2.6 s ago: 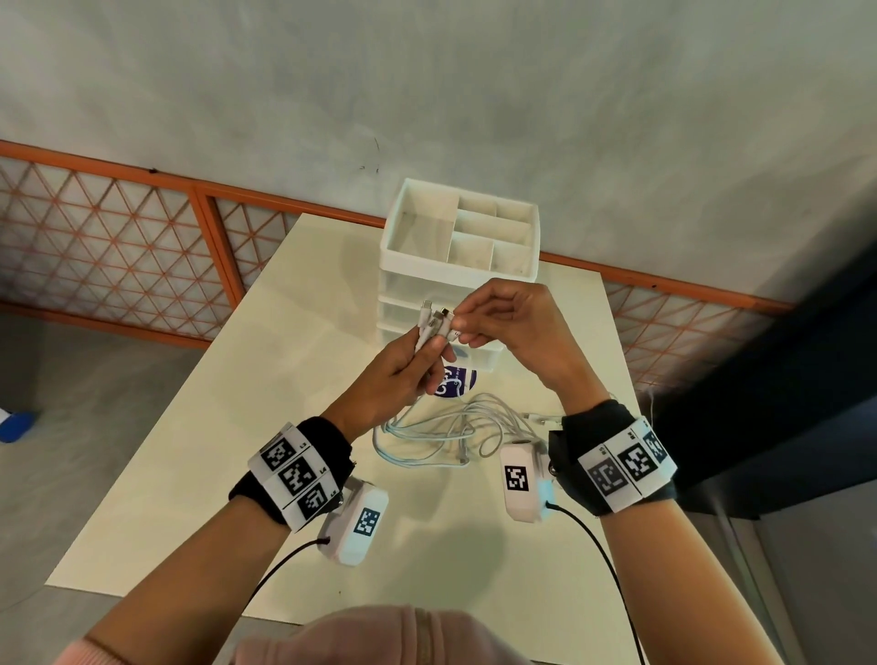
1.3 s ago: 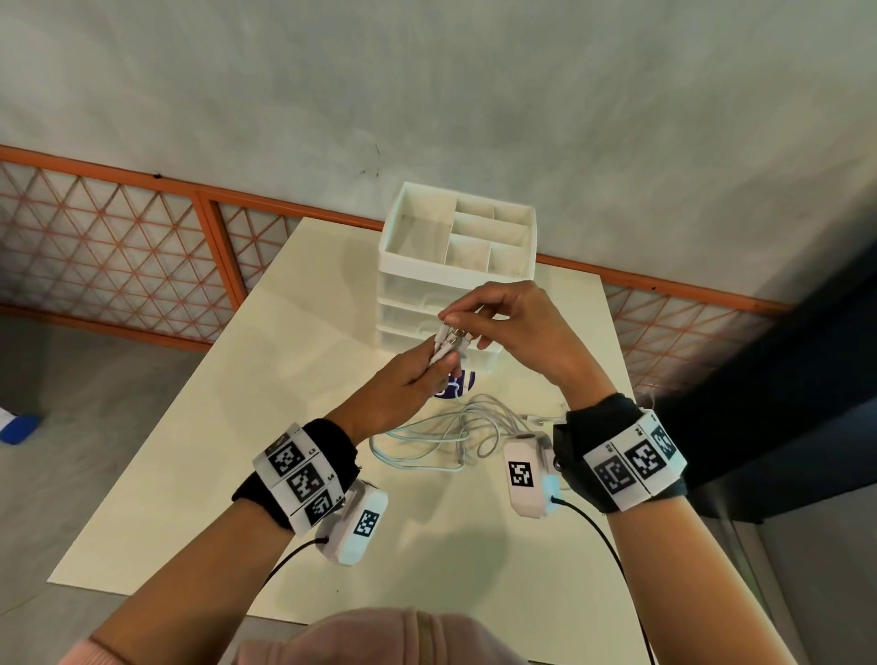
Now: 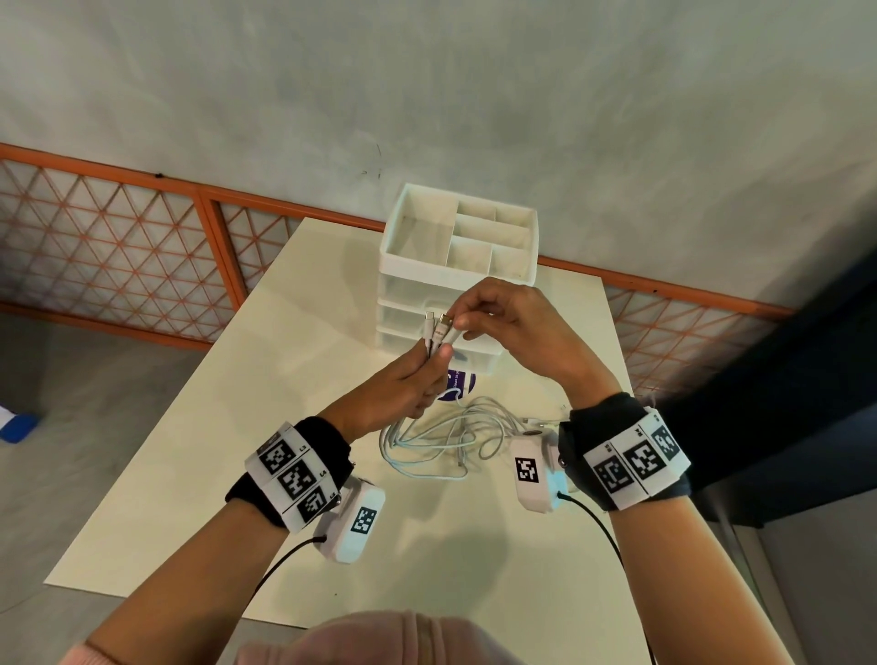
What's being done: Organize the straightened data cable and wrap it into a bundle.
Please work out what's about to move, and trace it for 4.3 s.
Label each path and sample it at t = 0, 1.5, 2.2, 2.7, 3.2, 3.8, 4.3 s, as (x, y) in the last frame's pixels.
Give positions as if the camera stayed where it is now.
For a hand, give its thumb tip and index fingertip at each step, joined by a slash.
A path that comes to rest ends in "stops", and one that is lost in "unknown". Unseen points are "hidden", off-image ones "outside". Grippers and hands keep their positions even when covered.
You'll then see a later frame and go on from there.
white data cable bundle: (441, 425) (455, 330) (437, 365) (436, 368) (431, 375) (437, 367) (415, 339)
left hand: (453, 347)/(439, 373) (424, 331)/(423, 377) (430, 308)/(432, 331) (438, 318)/(448, 342) (458, 335)/(445, 353) (474, 344)/(480, 349) (414, 293)/(424, 322)
right hand: (457, 319)/(453, 320) (450, 296)/(489, 332) (435, 307)/(435, 360) (439, 322)/(431, 335) (444, 312)/(414, 289) (438, 309)/(427, 295) (416, 374)/(423, 378)

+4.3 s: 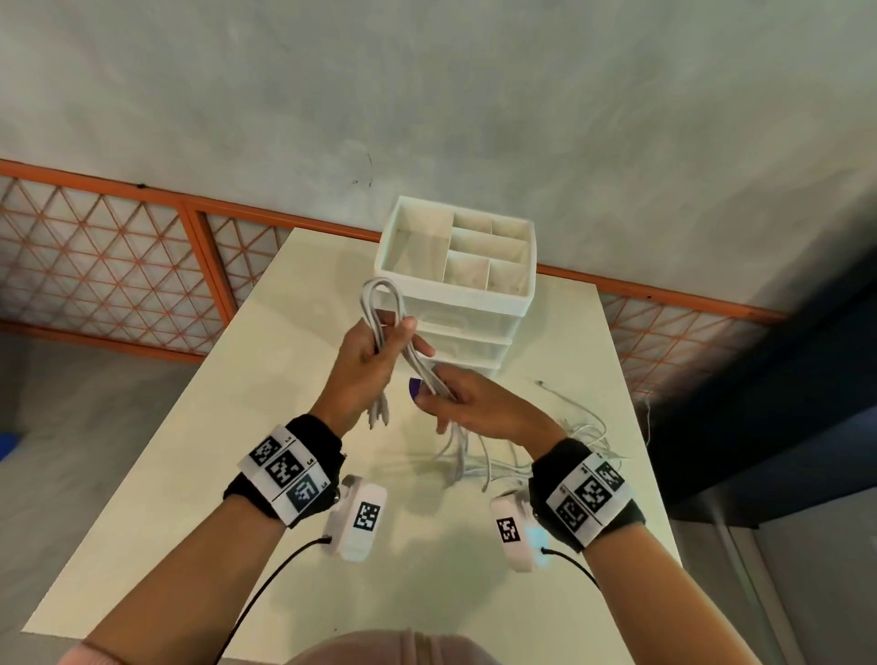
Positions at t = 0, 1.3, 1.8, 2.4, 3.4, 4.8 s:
white data cable bundle: (415, 363) (428, 361) (409, 353) (454, 386) (431, 358) (431, 348)
left hand: (414, 317)/(425, 347) (449, 322)/(465, 347) (433, 325)/(418, 353) (478, 374)/(467, 410) (455, 322)/(452, 374) (455, 299)/(468, 341)
right hand: (416, 400)/(423, 403) (439, 361)/(454, 344) (459, 360)/(495, 386) (469, 316)/(498, 319) (451, 355)/(432, 318) (454, 367)/(467, 345)

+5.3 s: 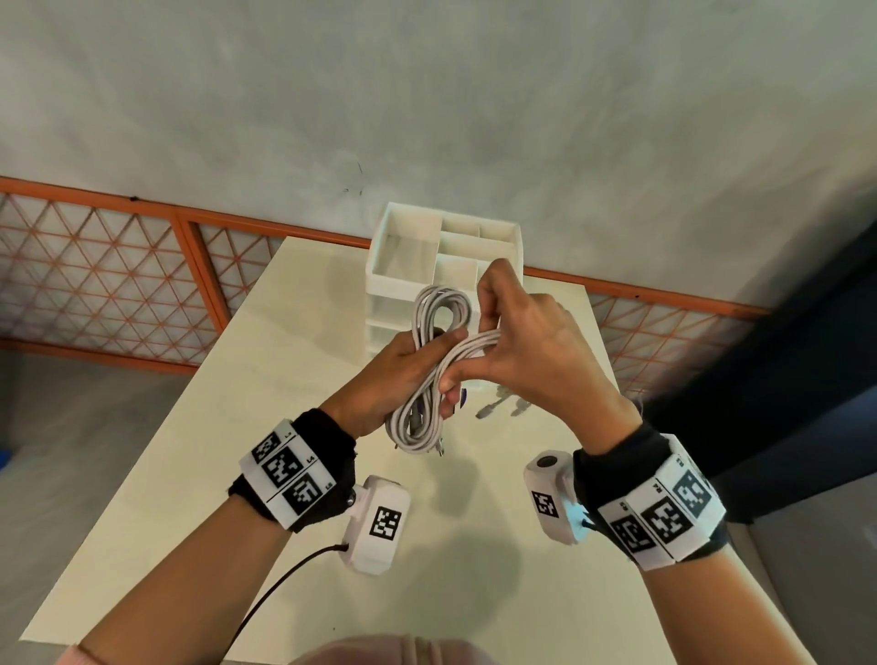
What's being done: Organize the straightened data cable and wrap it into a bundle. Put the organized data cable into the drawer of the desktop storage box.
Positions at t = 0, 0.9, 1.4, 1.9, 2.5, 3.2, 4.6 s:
white data cable bundle: (433, 370) (453, 408) (423, 389) (428, 381) (436, 385) (449, 380) (450, 399)
left hand: (466, 330)/(456, 383) (494, 395)/(462, 423) (444, 348)/(437, 393) (453, 347)/(468, 367) (458, 354)/(464, 379) (481, 355)/(479, 384) (439, 309)/(446, 335)
right hand: (434, 387)/(490, 311) (451, 338)/(474, 315) (504, 335)/(480, 341) (451, 363)/(438, 376) (466, 366)/(455, 383) (424, 411)/(413, 383) (429, 439)/(439, 436)

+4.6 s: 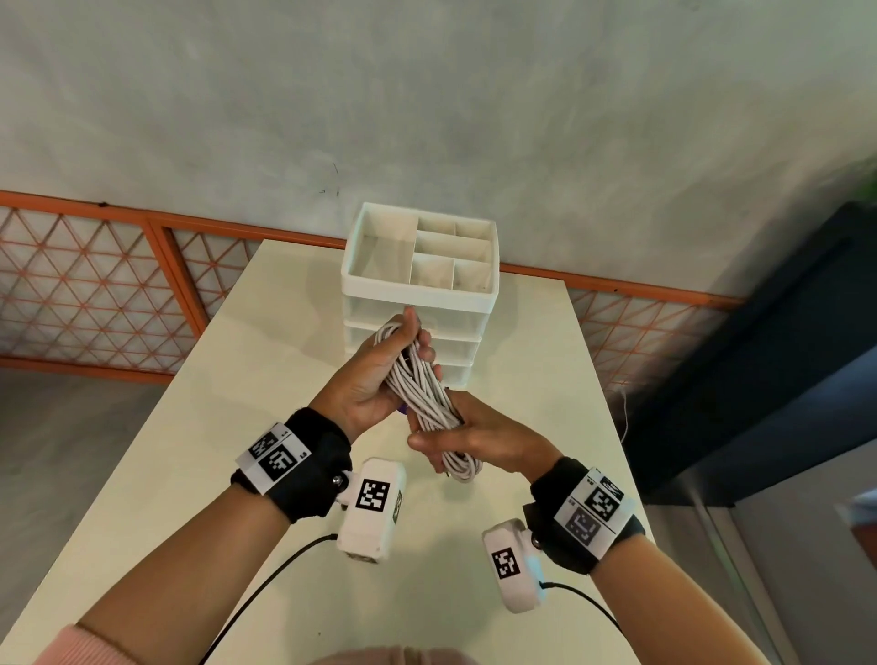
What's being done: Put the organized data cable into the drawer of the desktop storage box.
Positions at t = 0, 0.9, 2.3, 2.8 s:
white data cable bundle: (426, 398) (462, 428) (427, 364) (428, 360)
left hand: (412, 307)/(419, 333) (412, 345)/(419, 360) (391, 377)/(407, 391) (390, 380)/(406, 390)
right hand: (406, 438)/(417, 435) (445, 427)/(461, 457) (403, 349)/(418, 379) (405, 347)/(414, 369)

